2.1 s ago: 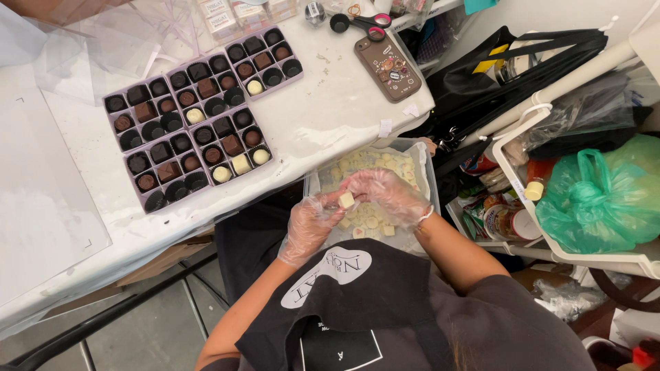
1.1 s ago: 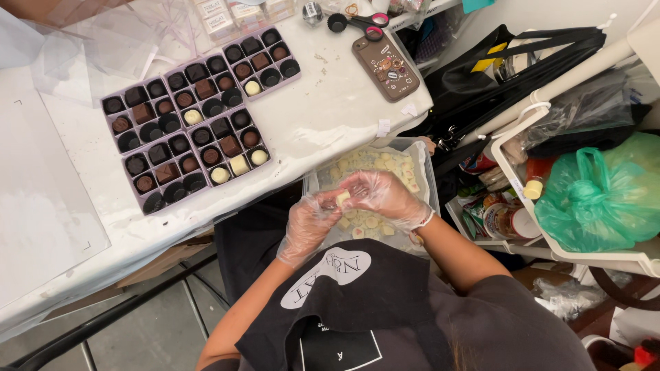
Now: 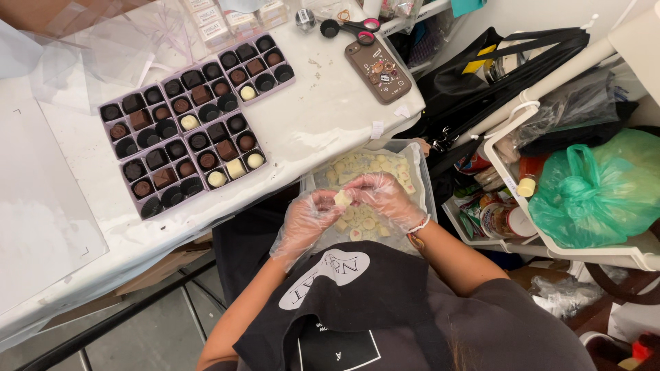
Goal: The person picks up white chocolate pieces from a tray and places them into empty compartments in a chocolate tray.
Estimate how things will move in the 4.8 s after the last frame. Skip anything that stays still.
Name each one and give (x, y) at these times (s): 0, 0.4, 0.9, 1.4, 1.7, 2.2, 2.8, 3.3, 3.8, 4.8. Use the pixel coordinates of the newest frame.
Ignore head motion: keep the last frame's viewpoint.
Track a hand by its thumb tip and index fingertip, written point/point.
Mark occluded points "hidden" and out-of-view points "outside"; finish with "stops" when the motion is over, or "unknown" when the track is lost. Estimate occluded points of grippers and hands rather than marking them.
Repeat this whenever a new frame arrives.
square white chocolate: (343, 199) (341, 200) (340, 196) (333, 199) (335, 200) (347, 200) (368, 189) (182, 141) (168, 129) (164, 205)
left hand: (347, 211)/(338, 196) (344, 210)/(334, 194) (343, 206)/(337, 196) (336, 194)/(340, 204) (330, 199)/(332, 205) (335, 202)/(334, 207) (341, 210)/(344, 204) (337, 212)/(338, 205) stops
right hand: (344, 197)/(343, 189) (346, 190)/(343, 188) (340, 205)/(334, 188) (331, 205)/(331, 188) (327, 210)/(328, 191) (344, 213)/(340, 191) (373, 179)/(363, 181) (199, 149)/(170, 134) (173, 131)/(155, 123) (170, 204)/(161, 197)

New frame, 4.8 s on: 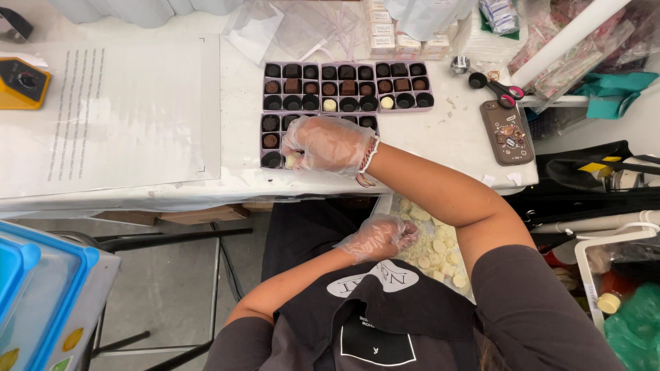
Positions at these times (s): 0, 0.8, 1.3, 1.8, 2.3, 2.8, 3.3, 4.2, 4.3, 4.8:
left hand: (412, 237)/(414, 236) (413, 236)/(416, 229) (416, 233)/(410, 232) (429, 222)/(422, 227) (425, 219)/(422, 222) (435, 236)/(435, 219) (425, 234)/(426, 213) stops
right hand: (294, 162)/(288, 153) (278, 159)/(279, 158) (475, 218)/(470, 223) (436, 217)/(433, 215) (437, 226)/(433, 218) (435, 228)/(431, 219) (442, 223)/(438, 219) (481, 214)/(474, 216) (468, 211)/(470, 214) (468, 225)/(462, 214)

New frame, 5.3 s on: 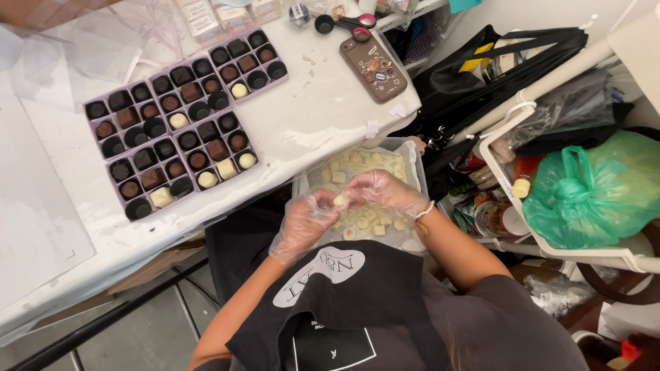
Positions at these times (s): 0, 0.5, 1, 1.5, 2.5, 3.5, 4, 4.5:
round white chocolate: hidden hidden (379, 163) (338, 202) (326, 193) (338, 206) stops
left hand: (344, 205)/(336, 197) (342, 220)/(341, 206) (342, 220)/(342, 205) (345, 210)/(336, 198) (336, 199)/(328, 189) (345, 206)/(340, 209) stops
right hand: (351, 188)/(347, 181) (382, 160)/(379, 162) (374, 173)/(376, 158) (342, 202)/(338, 192) (335, 190)/(332, 183) (335, 207)/(332, 200) (331, 200)/(330, 199) (334, 197)/(331, 201)

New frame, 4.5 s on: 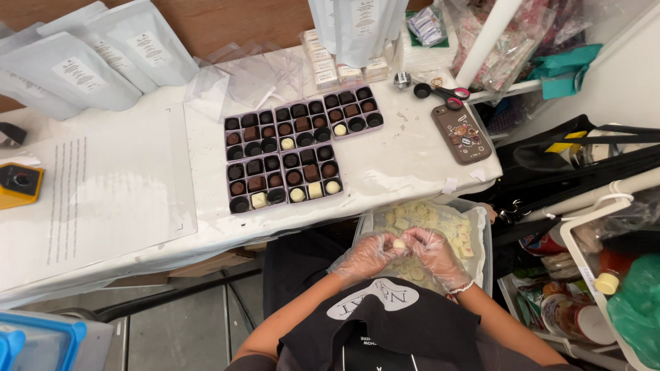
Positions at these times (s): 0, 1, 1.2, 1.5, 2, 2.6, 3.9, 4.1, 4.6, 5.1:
round white chocolate: (399, 244) (397, 234) (398, 238) (398, 237) (401, 243) (398, 237) (397, 240) (398, 240) (396, 241) (422, 234)
left hand: (404, 252)/(397, 246) (399, 240)/(401, 232) (397, 243)/(402, 237) (399, 242)/(404, 236) (400, 247)/(406, 244) (401, 242)/(407, 237) (399, 242)/(404, 239) (401, 240)/(406, 239) (394, 237)/(399, 245) (393, 240)/(400, 248)
right hand: (399, 239)/(395, 242) (408, 230)/(407, 230) (402, 235)/(404, 230) (406, 230)/(404, 228) (402, 238)/(402, 234) (404, 234)/(405, 232) (394, 247)/(398, 237) (396, 246)/(400, 234) (395, 247)/(396, 235) (414, 243)/(417, 226)

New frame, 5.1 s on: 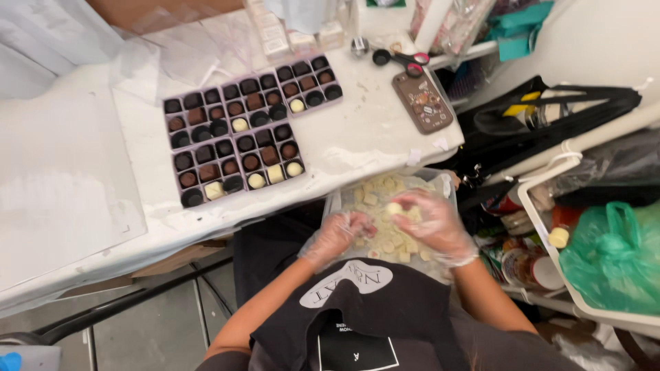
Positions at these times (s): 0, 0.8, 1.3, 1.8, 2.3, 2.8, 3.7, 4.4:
round white chocolate: (393, 209) (217, 119) (198, 133) (227, 182) (232, 189) (231, 191) (240, 190) (240, 190)
left hand: (365, 217)/(372, 224) (354, 237)/(350, 248) (357, 237)/(369, 234) (361, 234)/(373, 227) (365, 237)/(372, 232) (371, 237)/(373, 232) (359, 211)/(363, 199) (364, 211)/(365, 199)
right hand: (385, 219)/(388, 202) (210, 126)/(205, 111) (197, 139)/(196, 136) (229, 193)/(227, 185) (231, 188)/(225, 187) (227, 186)/(217, 188) (421, 202)/(423, 205) (390, 182)/(395, 182)

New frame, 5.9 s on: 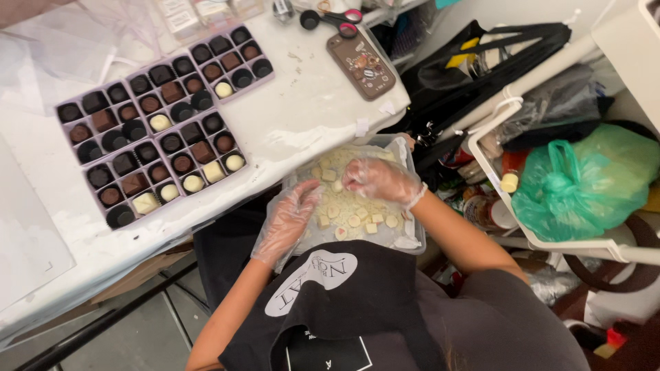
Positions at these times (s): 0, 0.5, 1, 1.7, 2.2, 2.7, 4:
round white chocolate: (339, 185) (325, 190) (326, 207) (320, 199) (325, 203) (325, 206) (325, 208)
left hand: (317, 195)/(319, 177) (332, 204)/(323, 189) (333, 210)/(326, 202) (331, 207)/(320, 193) (332, 209)/(323, 199) (337, 206)/(330, 199) (336, 213)/(330, 214)
right hand: (345, 189)/(342, 184) (336, 188)/(333, 178) (324, 207)/(322, 207) (327, 196)/(322, 187) (333, 190)/(335, 184) (321, 200)/(320, 199) (323, 211)/(318, 200)

